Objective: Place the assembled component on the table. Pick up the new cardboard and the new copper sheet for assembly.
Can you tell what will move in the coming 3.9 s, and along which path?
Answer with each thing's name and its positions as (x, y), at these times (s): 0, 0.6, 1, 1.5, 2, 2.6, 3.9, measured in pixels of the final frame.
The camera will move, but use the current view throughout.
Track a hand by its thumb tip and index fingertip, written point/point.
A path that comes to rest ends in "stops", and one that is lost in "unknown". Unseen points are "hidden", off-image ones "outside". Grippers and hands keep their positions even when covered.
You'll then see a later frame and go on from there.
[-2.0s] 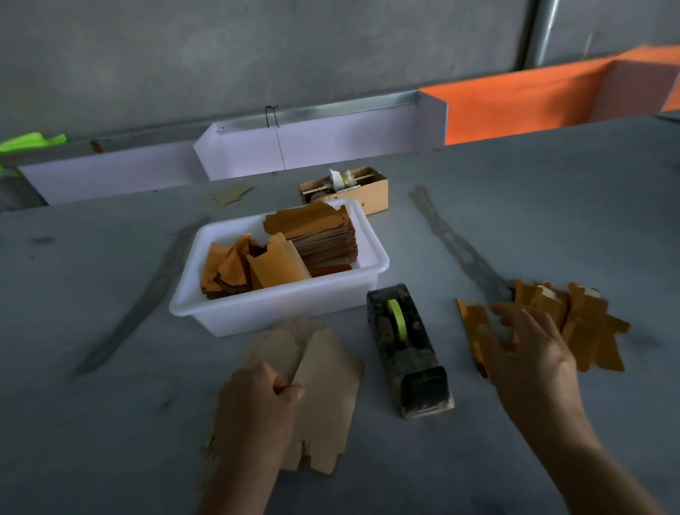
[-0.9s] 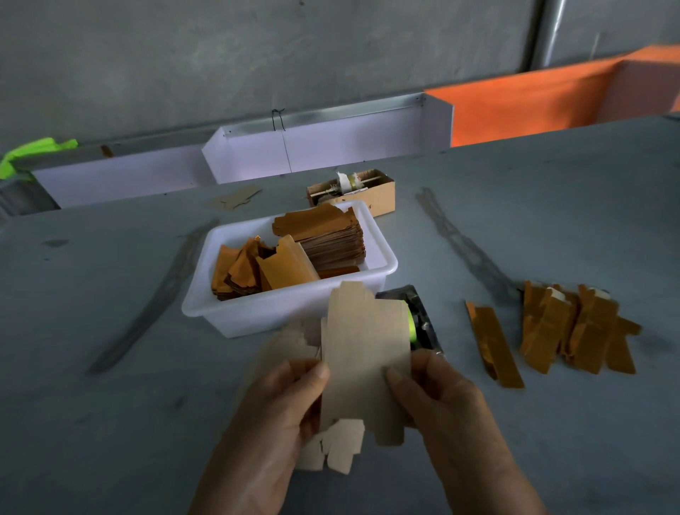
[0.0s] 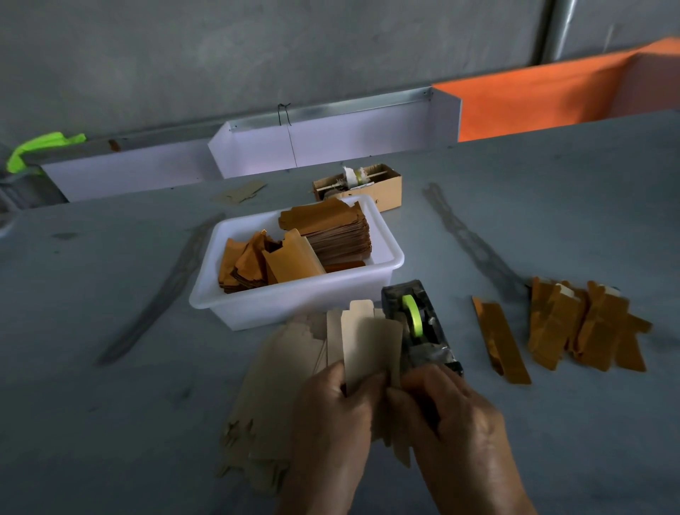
copper-faced cardboard box blank: (371, 372) (393, 398) (409, 414) (418, 392) (400, 394) (410, 386) (436, 364)
left hand: (388, 368)/(389, 360) (400, 381)/(411, 393) (395, 390)/(395, 389) (427, 455)/(412, 436) (385, 387)/(390, 398) (397, 374)/(407, 383) (422, 347)/(427, 353)
right hand: (387, 394)/(395, 403) (388, 396)/(405, 390) (403, 374)/(396, 371) (402, 358)/(392, 381) (462, 330)/(448, 346) (430, 355)/(432, 363) (430, 379)/(435, 387)

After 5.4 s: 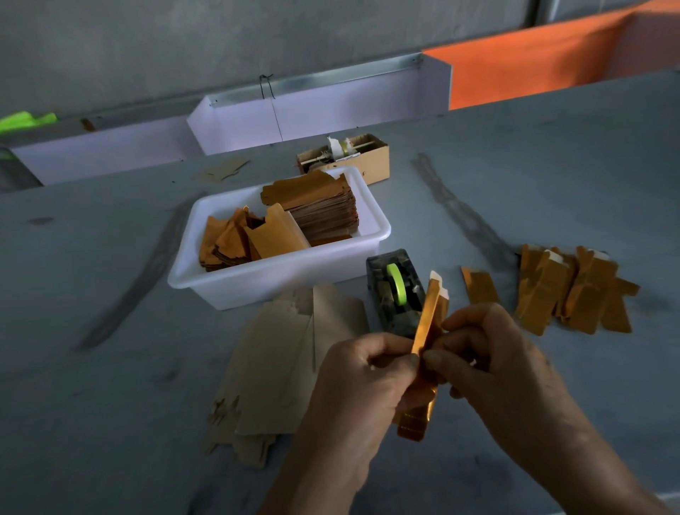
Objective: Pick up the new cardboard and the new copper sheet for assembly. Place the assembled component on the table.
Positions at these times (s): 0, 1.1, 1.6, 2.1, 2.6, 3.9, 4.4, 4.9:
copper-faced cardboard box blank: (425, 356) (427, 364) (487, 298) (498, 298) stops
copper-faced cardboard box blank: hidden (339, 336) (336, 352) (317, 349) (333, 314) (363, 369) (395, 395) (407, 360)
left hand: (421, 348)/(436, 348) (405, 352)/(415, 342) (329, 328)/(294, 322) (297, 320)/(290, 329) (310, 328)/(314, 333) (366, 352)/(385, 367) (395, 369)/(386, 378) (396, 370)/(371, 370)
right hand: (419, 356)/(440, 331) (417, 349)/(404, 349) (492, 289)/(492, 290) (535, 302)/(536, 290) (397, 331)/(390, 300) (374, 366)/(382, 316) (388, 360)/(385, 348) (387, 351)/(378, 357)

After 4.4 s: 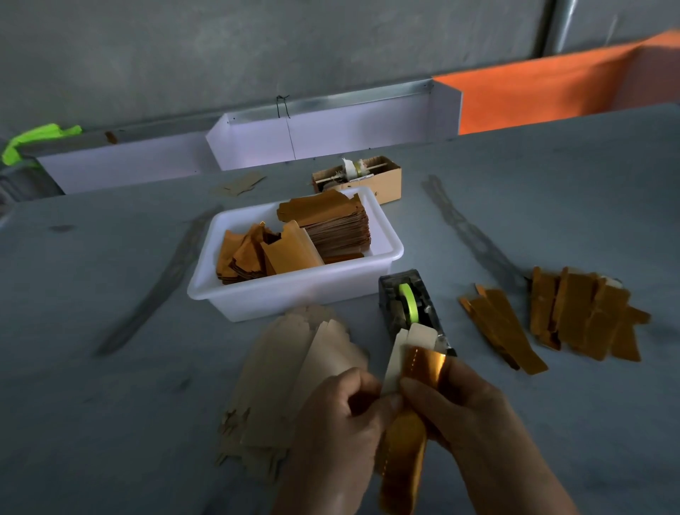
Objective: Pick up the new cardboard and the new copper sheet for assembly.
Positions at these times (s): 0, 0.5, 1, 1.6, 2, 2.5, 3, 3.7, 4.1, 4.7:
copper-faced cardboard box blank: (409, 414) (422, 379) (426, 410) (403, 369) (421, 363) (426, 356) (437, 359) (440, 390) (441, 385) (430, 354)
left hand: (409, 388)/(399, 397) (408, 390)/(383, 389) (421, 411)/(414, 407) (390, 361)/(393, 375) (410, 353)/(417, 365) (413, 352)/(415, 365) (424, 343)/(427, 351) (437, 372)/(440, 378) (440, 368)/(451, 384) (411, 371)/(426, 382)
right hand: (401, 379)/(399, 367) (400, 370)/(393, 376) (410, 365)/(406, 382) (431, 335)/(433, 345) (426, 339)/(421, 350) (438, 363)/(439, 376) (450, 363)/(449, 368) (439, 379)/(431, 342) (434, 376)/(449, 354) (436, 382)/(470, 363)

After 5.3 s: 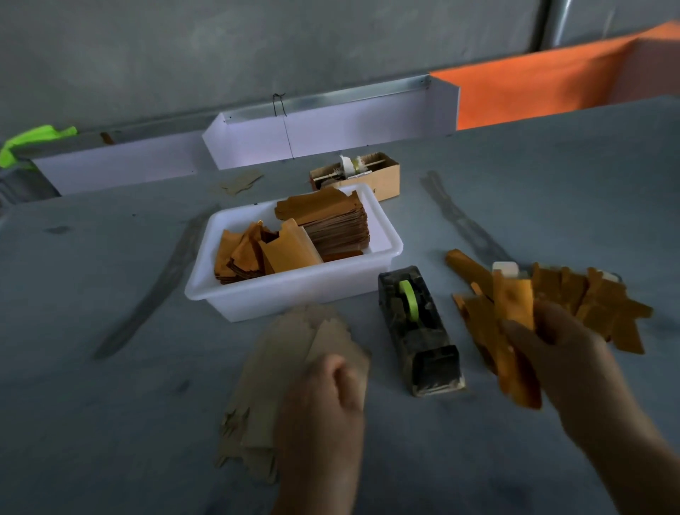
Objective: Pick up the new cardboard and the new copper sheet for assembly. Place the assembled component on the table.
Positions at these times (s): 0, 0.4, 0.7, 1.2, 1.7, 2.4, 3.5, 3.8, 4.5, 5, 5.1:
copper-faced cardboard box blank: (515, 334) (512, 315) stops
copper-faced cardboard box blank: (336, 356) (339, 381) (358, 363) (390, 380) (394, 381) (425, 411) (428, 421) (381, 386) (405, 367) (403, 360) (413, 354)
left hand: (352, 363)/(347, 360) (320, 358)/(303, 365) (335, 346)/(336, 349) (411, 381)/(394, 352) (413, 384)/(408, 379) (416, 387)/(411, 385) (428, 430)/(419, 415) (387, 379)/(378, 388) (393, 358)/(405, 367) (393, 352)/(405, 363) (403, 345)/(414, 352)
right hand: (504, 320)/(503, 321) (540, 330)/(548, 314) (491, 363)/(485, 352) (404, 393)/(400, 383) (405, 402)/(410, 378) (421, 385)/(413, 388) (434, 343)/(406, 379) (458, 321)/(452, 344) (426, 334)/(422, 340) (434, 359)/(440, 375) (434, 362)/(437, 377)

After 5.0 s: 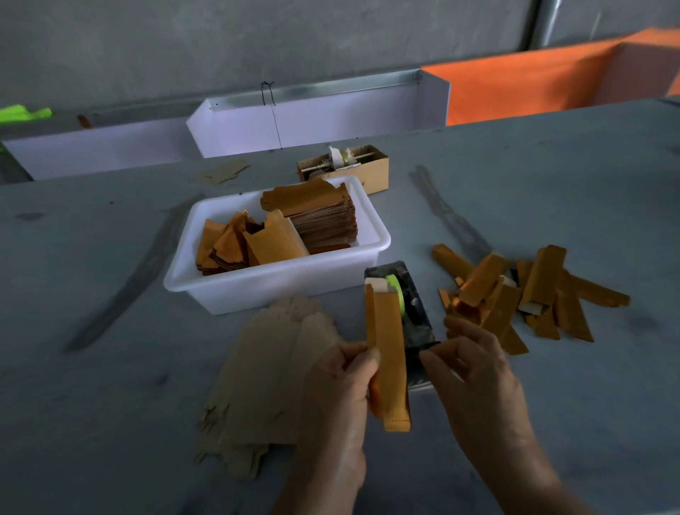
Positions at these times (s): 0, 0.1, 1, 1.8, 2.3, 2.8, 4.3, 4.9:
copper-faced cardboard box blank: (388, 355) (398, 348) (421, 366) (422, 380) (408, 357) (410, 382) (489, 319) (489, 319)
copper-faced cardboard box blank: (311, 356) (311, 356) (311, 356) (311, 356) (311, 356) (311, 356) (367, 358) (375, 368)
left hand: (378, 346)/(390, 357) (388, 339)/(399, 346) (413, 351)/(417, 356) (426, 362)/(430, 371) (393, 361)/(405, 371) (402, 367)/(407, 371) (376, 355)/(368, 345) (382, 342)/(390, 377)
right hand: (419, 354)/(425, 370) (419, 357)/(422, 372) (446, 374)/(439, 369) (416, 366)/(435, 343) (397, 367)/(443, 340) (408, 376)/(394, 363) (386, 371)/(376, 376) (392, 363)/(385, 356)

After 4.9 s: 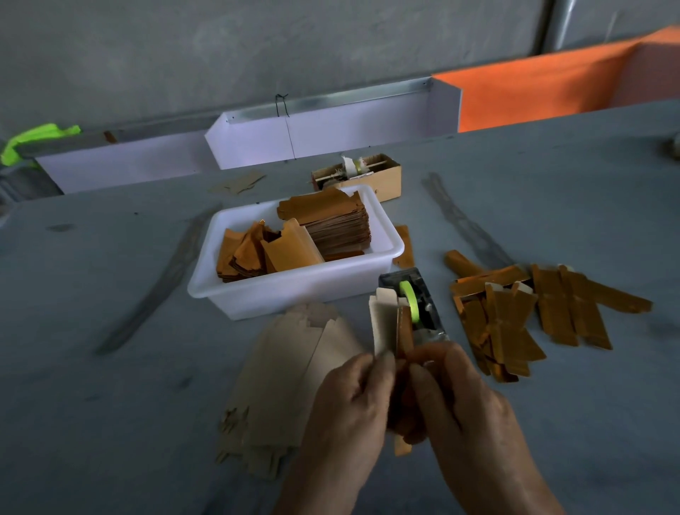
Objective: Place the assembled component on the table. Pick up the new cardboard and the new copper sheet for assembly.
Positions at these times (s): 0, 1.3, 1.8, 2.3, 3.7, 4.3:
copper-faced cardboard box blank: (392, 370) (423, 369) (425, 398) (398, 372) (437, 362) (437, 364)
right hand: (408, 366)/(400, 360) (409, 366)/(402, 379) (424, 343)/(415, 372) (438, 337)/(438, 353) (435, 374)/(437, 370) (471, 362)/(468, 364)

